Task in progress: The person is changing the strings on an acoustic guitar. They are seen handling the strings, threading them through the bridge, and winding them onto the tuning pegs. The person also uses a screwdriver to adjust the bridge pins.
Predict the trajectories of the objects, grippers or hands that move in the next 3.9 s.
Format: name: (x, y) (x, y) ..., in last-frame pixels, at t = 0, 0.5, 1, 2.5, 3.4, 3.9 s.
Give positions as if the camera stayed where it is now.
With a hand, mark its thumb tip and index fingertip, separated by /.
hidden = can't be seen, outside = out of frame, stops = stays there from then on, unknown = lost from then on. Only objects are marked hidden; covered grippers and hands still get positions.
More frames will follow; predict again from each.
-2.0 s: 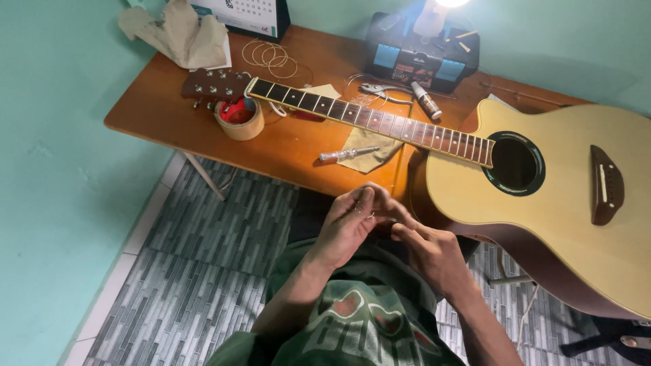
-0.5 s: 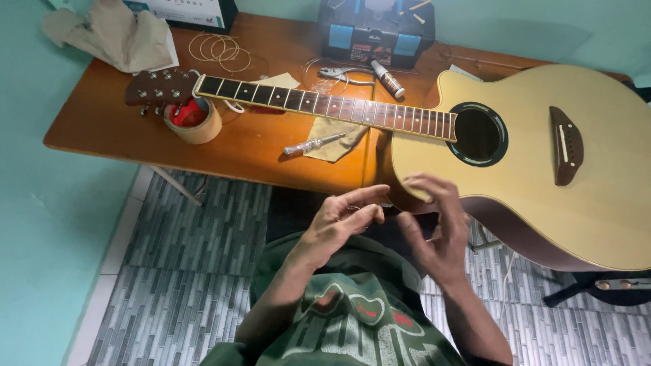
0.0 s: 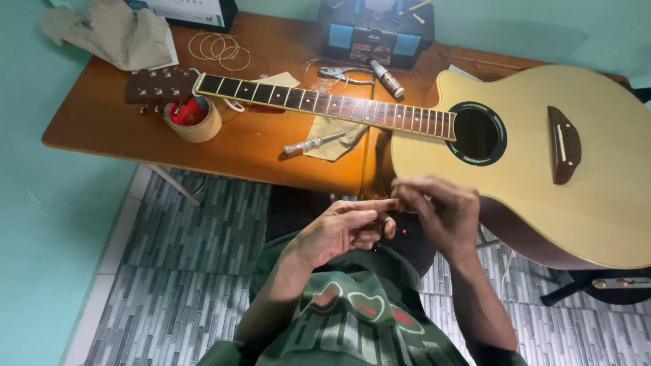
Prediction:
thin metal guitar string: (397, 211) (372, 202) (352, 220) (369, 204) (380, 188) hidden
left hand: (374, 215)/(400, 207) (348, 186)/(366, 167) (325, 183)/(342, 155) (346, 186)/(355, 158) (264, 235)/(263, 168) (371, 261)/(390, 227)
right hand: (393, 193)/(387, 189) (446, 192)/(403, 162) (363, 240)/(350, 243) (376, 210)/(368, 192) (499, 182)/(475, 192) (376, 263)/(364, 283)

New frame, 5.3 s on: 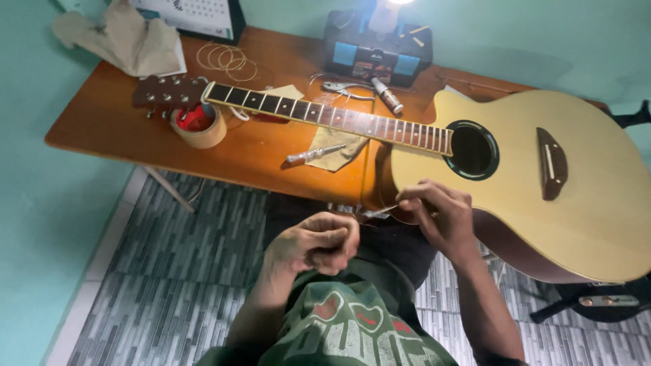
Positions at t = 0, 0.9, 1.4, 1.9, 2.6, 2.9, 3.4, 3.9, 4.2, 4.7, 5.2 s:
thin metal guitar string: (378, 211) (360, 227) (392, 217) (374, 243) (379, 218) (381, 214) (388, 217) (390, 220) (389, 219) (392, 236) (397, 243)
left hand: (350, 226)/(349, 245) (348, 215)/(374, 198) (376, 235)/(405, 249) (376, 219)/(401, 213) (363, 214)/(356, 239) (369, 204)/(366, 233) (380, 212)/(370, 244) (380, 214)/(368, 247) (379, 216)/(371, 249) (388, 232)/(368, 263) (384, 224)/(366, 254)
right hand: (404, 201)/(393, 197) (371, 236)/(360, 236) (443, 204)/(428, 203) (380, 264)/(364, 257) (402, 254)/(396, 230) (387, 221)/(378, 229) (410, 216)/(410, 231) (397, 227)/(395, 227) (392, 235)/(391, 216) (403, 232)/(387, 229) (423, 259)/(395, 213)

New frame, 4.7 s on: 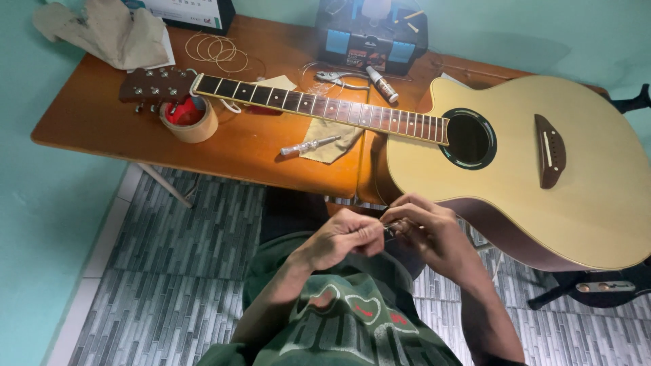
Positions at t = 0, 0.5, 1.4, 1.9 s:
thin metal guitar string: (389, 228) (394, 235) (394, 221) (394, 211)
left hand: (384, 224)/(364, 256) (380, 216)/(362, 247) (386, 220)/(393, 241) (375, 210)/(384, 225)
right hand: (399, 224)/(383, 221) (420, 251)/(390, 205) (414, 221)/(404, 207) (432, 200)/(415, 221)

